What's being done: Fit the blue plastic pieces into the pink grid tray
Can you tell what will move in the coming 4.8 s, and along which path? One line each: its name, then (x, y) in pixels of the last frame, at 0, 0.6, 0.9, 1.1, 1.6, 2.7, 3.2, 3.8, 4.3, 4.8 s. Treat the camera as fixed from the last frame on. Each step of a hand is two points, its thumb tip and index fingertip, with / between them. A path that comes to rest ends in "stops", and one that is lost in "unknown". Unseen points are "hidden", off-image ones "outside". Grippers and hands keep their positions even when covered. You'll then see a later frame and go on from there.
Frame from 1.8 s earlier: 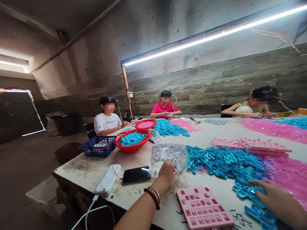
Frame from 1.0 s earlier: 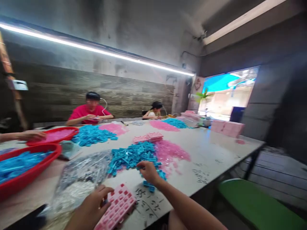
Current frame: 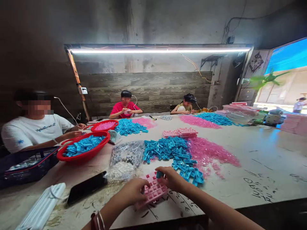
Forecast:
pink grid tray: (152, 190) (152, 189) (151, 188) (153, 188) (148, 191) (148, 189) (150, 190) (154, 193) (154, 193) (156, 195)
left hand: (143, 199)/(150, 190) (141, 201)/(149, 193) (142, 201)/(149, 193) (141, 200)/(148, 191) (134, 182)/(139, 180) (141, 176)/(145, 176) (135, 175)/(139, 170) (144, 182)/(148, 179) stops
right hand: (163, 178)/(155, 171) (164, 167)/(159, 162) (156, 160)/(151, 158) (156, 160)/(154, 162) (160, 159)/(155, 158) (160, 200)/(152, 203) (168, 184)/(162, 185) (166, 181)/(161, 184) (167, 177)/(157, 176) (165, 178)/(156, 178)

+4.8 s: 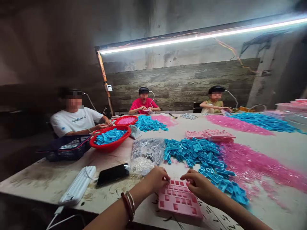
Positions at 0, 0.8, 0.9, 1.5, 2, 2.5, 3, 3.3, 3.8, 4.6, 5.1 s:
pink grid tray: (179, 199) (179, 200) (181, 202) (178, 202) (179, 204) (168, 203) (179, 205) (177, 205) (179, 205) (183, 207) (175, 211)
left hand: (167, 182)/(171, 181) (168, 185)/(172, 185) (168, 185)/(172, 183) (166, 185)/(173, 182) (166, 185)/(170, 183) (166, 182)/(167, 185) (167, 184)/(168, 186) (168, 185)/(169, 187) (168, 185)/(169, 188) (171, 188)/(172, 188) (177, 200)/(174, 180)
right hand: (191, 184)/(180, 180) (183, 183)/(182, 184) (181, 182)/(180, 182) (183, 188)/(178, 185) (175, 187)/(170, 183) (171, 189)/(170, 186) (171, 186)/(170, 186) (169, 187)/(170, 187) (168, 187)/(170, 188) (173, 187)/(177, 189) (171, 195)/(177, 201)

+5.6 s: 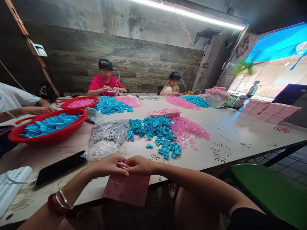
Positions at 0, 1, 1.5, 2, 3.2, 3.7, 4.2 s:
pink grid tray: (128, 185) (134, 166) (134, 166) (133, 169) (133, 172) stops
small blue plastic piece: (150, 146) (150, 146) (134, 155) (136, 154) (150, 145) stops
left hand: (129, 174)/(128, 171) (111, 144)/(116, 140) (115, 146)/(117, 143) (127, 157)/(133, 151) (127, 162)/(132, 161) (125, 164)/(129, 155) (124, 163)/(126, 160)
right hand: (123, 173)/(128, 174) (149, 140)/(144, 138) (136, 157)/(134, 155) (140, 153)/(136, 151) (143, 142)/(139, 143) (135, 158)/(131, 156) (130, 161)/(128, 160)

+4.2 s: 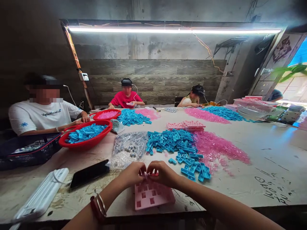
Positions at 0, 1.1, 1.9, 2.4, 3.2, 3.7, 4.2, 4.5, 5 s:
pink grid tray: (153, 192) (153, 191) (154, 192) (153, 192) (152, 193) (152, 197) (150, 200) (148, 190) (145, 187)
left hand: (144, 178)/(146, 175) (147, 176)/(147, 175) (147, 177)/(149, 177) (148, 178)/(149, 178) (145, 176)/(148, 176) (144, 183)/(150, 175) (148, 165)/(151, 172) (137, 154)/(138, 160) (132, 157)/(136, 156)
right hand: (150, 177)/(148, 176) (148, 177)/(146, 178) (150, 177)/(149, 181) (148, 177)/(149, 181) (150, 176)/(148, 170) (147, 179)/(158, 182) (143, 179)/(147, 185) (145, 180)/(152, 180) (172, 154)/(166, 149)

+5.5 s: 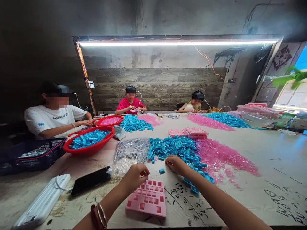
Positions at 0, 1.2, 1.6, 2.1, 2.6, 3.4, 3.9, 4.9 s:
pink grid tray: (147, 197) (148, 199) (147, 199) (149, 200) (149, 199) (149, 200) (152, 199) (152, 202)
left hand: (146, 177)/(149, 176) (149, 181)/(154, 183) (148, 184)/(151, 178) (149, 183)/(151, 182) (149, 184)/(151, 181) (149, 183)/(153, 185) (152, 186)/(153, 180) (154, 190)/(155, 188)
right hand: (169, 163)/(165, 165) (164, 179)/(160, 176) (157, 180)/(155, 178) (155, 182)/(152, 180) (149, 185)/(150, 185) (149, 186)/(151, 185) (152, 180)/(157, 188) (149, 183)/(154, 188)

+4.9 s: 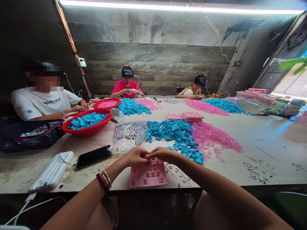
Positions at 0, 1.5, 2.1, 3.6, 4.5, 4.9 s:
pink grid tray: (148, 172) (147, 167) (145, 168) (140, 169) (146, 172) (144, 172)
left hand: (151, 163)/(152, 162) (130, 143)/(134, 143) (148, 149)/(150, 148) (148, 156)/(146, 157) (147, 160)/(147, 157) (147, 159)/(147, 157)
right hand: (146, 158)/(150, 162) (158, 159)/(154, 157) (157, 158)/(153, 157) (148, 159)/(146, 156) (149, 157)/(148, 159) (156, 158)/(153, 157)

